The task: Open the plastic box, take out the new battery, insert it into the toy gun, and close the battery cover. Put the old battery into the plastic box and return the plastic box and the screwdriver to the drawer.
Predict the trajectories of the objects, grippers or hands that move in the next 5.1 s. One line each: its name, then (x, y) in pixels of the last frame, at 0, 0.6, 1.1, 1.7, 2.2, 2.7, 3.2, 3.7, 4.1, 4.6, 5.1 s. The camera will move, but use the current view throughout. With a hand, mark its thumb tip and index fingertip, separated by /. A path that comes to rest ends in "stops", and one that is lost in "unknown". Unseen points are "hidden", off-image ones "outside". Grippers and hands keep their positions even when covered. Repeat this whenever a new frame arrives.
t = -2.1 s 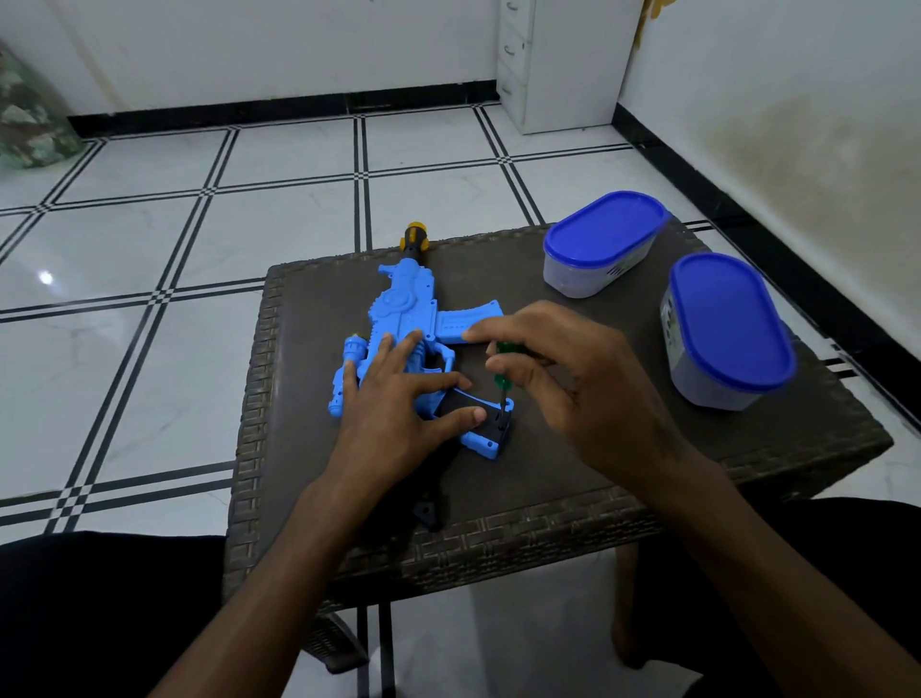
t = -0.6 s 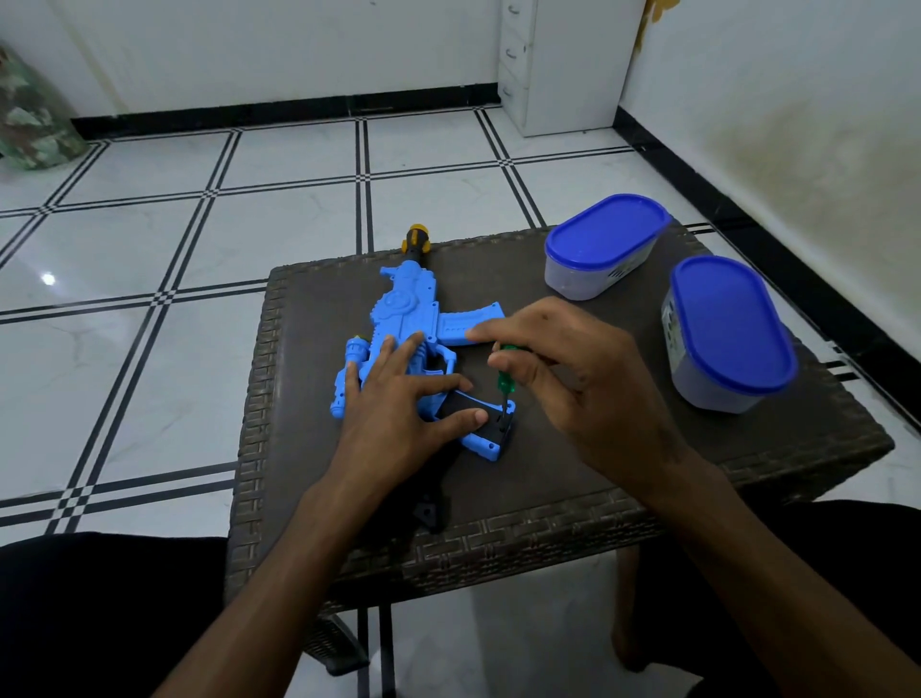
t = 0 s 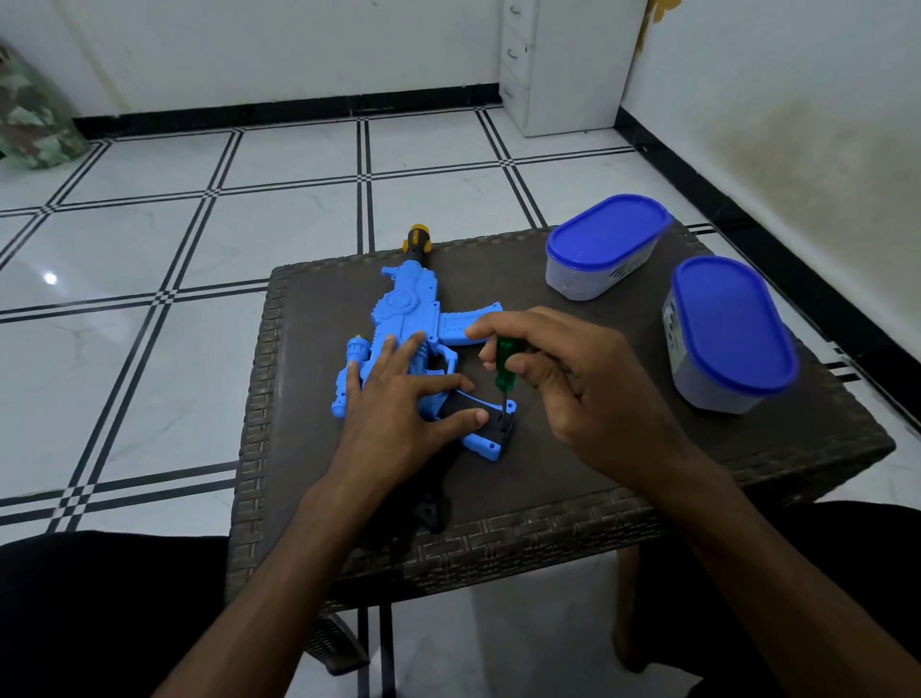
blue toy gun: (414, 361) (415, 359) (426, 371) (426, 367) (427, 364) (434, 361) stops
green-handled screwdriver: (505, 380) (565, 326) (600, 327) (604, 333) (602, 324) (585, 370) (605, 339) (696, 301) (770, 269) (757, 297) (762, 304)
oval plastic box with blue lid: (606, 245) (606, 245) (606, 245) (606, 245) (606, 245) (606, 245) (606, 245) (606, 245) (613, 248) (603, 274) (614, 278)
oval plastic box with blue lid: (728, 334) (728, 334) (728, 334) (728, 334) (728, 334) (728, 334) (728, 334) (720, 337) (712, 340) stops
left hand: (485, 414)/(476, 381) (443, 441)/(473, 382) (413, 440)/(473, 412) (406, 445)/(469, 418) (437, 417)/(483, 383) (473, 379)/(496, 372) (455, 361)/(477, 355) (557, 245)/(530, 221) (608, 256)/(553, 245) (600, 297)/(547, 297) (638, 278)/(577, 282)
right hand: (516, 350)/(475, 322) (568, 313)/(580, 290) (585, 330)/(602, 312) (595, 340)/(605, 321) (604, 334)/(615, 323) (585, 383)/(583, 331) (607, 345)/(601, 335) (718, 254)/(763, 266) (706, 297)/(771, 294) (705, 295)/(785, 285) (707, 298)/(768, 311)

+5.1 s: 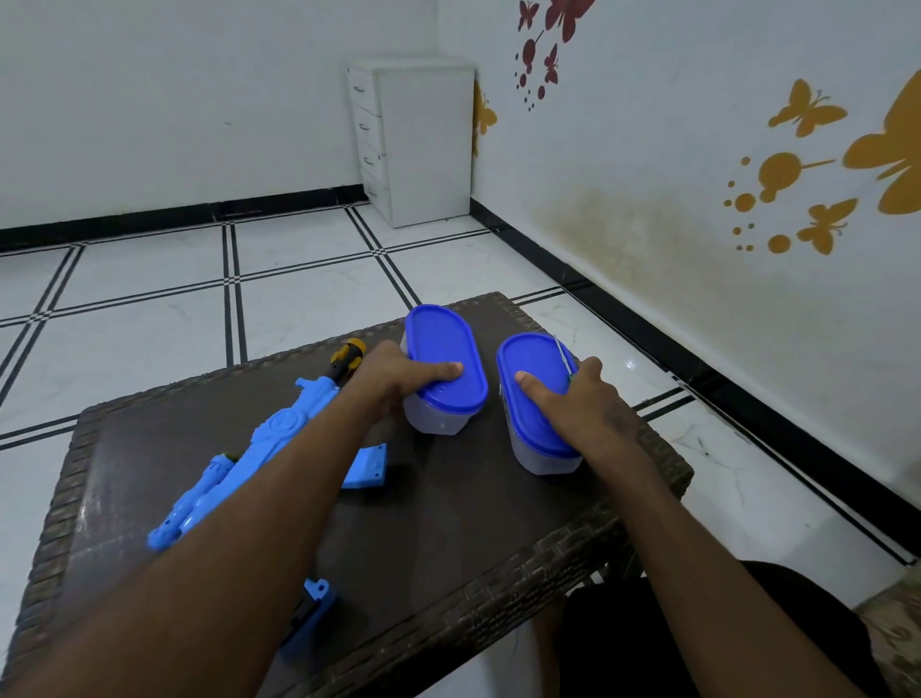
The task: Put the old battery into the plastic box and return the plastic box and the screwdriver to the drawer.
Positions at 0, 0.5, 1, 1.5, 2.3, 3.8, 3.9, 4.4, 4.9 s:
green-handled screwdriver: (568, 368) (570, 374) (515, 383) (511, 409) (399, 194) hidden outside outside outside
oval plastic box with blue lid: (443, 366) (419, 375) (305, 403) (168, 502) (108, 177) hidden hidden outside outside
oval plastic box with blue lid: (543, 402) (541, 402) (502, 423) (494, 463) (370, 220) hidden hidden outside outside
left hand: (464, 363)/(417, 372) (401, 355)/(405, 368) (260, 376)/(292, 384) (111, 466)/(170, 465) (100, 163)/(130, 205) unknown
right hand: (522, 372)/(578, 372) (522, 374)/(581, 377) (465, 415)/(511, 367) (491, 426)/(492, 408) (371, 191)/(387, 173) unknown

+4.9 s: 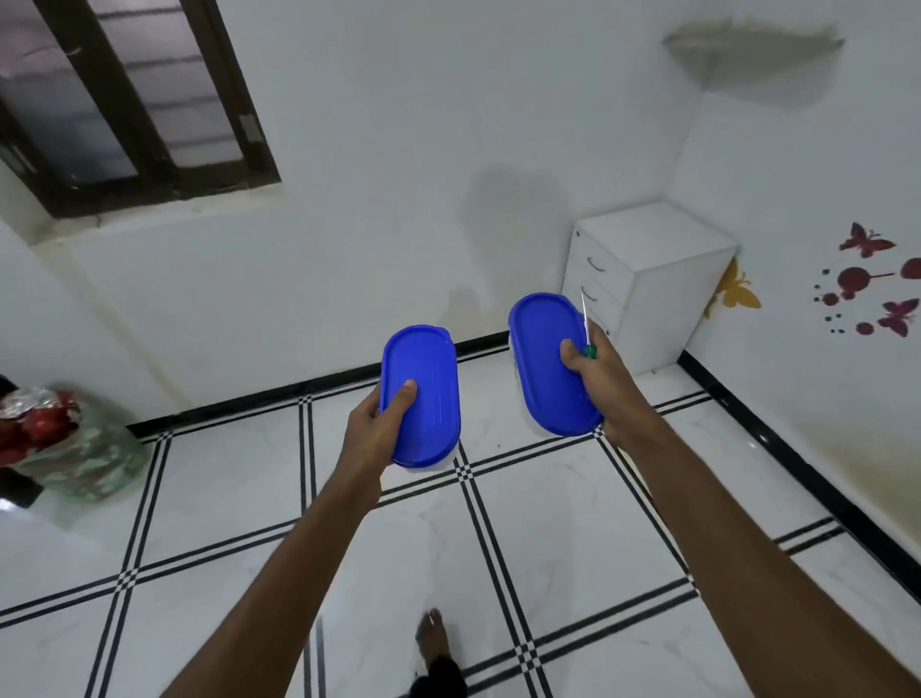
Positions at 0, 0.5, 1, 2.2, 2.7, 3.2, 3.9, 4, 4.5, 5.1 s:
green-handled screwdriver: (589, 343) (570, 231) (595, 205) (586, 277) (552, 286) (524, 293) (568, 252) (578, 257) (592, 279) (592, 283)
oval plastic box with blue lid: (420, 396) (459, 230) (521, 188) (538, 255) (510, 250) (493, 251) (531, 237) (542, 240) (564, 260) (558, 259)
oval plastic box with blue lid: (554, 364) (544, 236) (575, 200) (573, 263) (539, 270) (513, 276) (548, 231) (559, 238) (575, 260) (572, 262)
white drawer with metal handle: (600, 266) (600, 266) (600, 266) (600, 268) (576, 270) (555, 275) stops
left hand: (410, 380)/(411, 384) (454, 211)/(454, 217) (520, 172)/(519, 180) (539, 243)/(539, 248) (512, 238)/(512, 244) (495, 239)/(497, 244) (529, 227)/(533, 229) (540, 229)/(544, 230) (562, 249)/(568, 251) (560, 250)/(565, 247)
right hand: (563, 338)/(566, 318) (551, 222)/(558, 218) (583, 195)/(591, 198) (580, 272)/(594, 266) (547, 279)/(560, 276) (518, 285)/(536, 282) (561, 242)/(571, 245) (571, 247)/(579, 252) (584, 268)/(591, 275) (584, 275)/(593, 278)

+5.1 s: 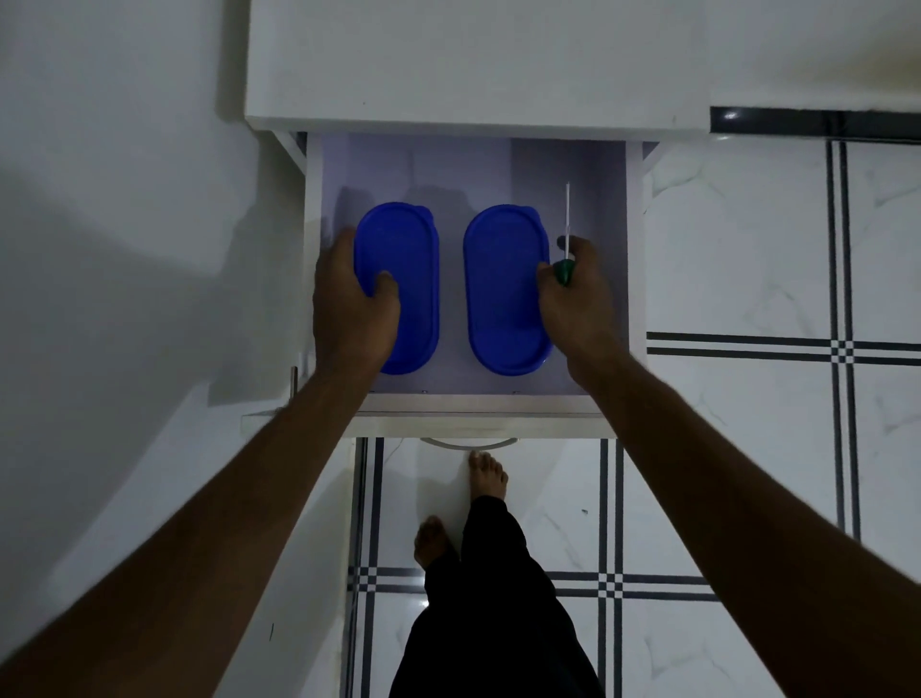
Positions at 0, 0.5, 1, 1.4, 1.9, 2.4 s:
green-handled screwdriver: (567, 256) (574, 266) (564, 299) (554, 332) (554, 332) hidden
white drawer with metal handle: (469, 341) (469, 341) (469, 341) (475, 341) (471, 249) (472, 170)
left hand: (384, 271)/(359, 232) (411, 311)/(409, 265) (396, 442)/(417, 423) (401, 462)/(404, 419) (411, 330)/(399, 298) (408, 220)/(392, 178)
right hand: (549, 268)/(559, 241) (563, 292)/(579, 248) (567, 315)/(565, 270) (494, 490)/(527, 437) (501, 330)/(521, 303) (497, 214)/(536, 190)

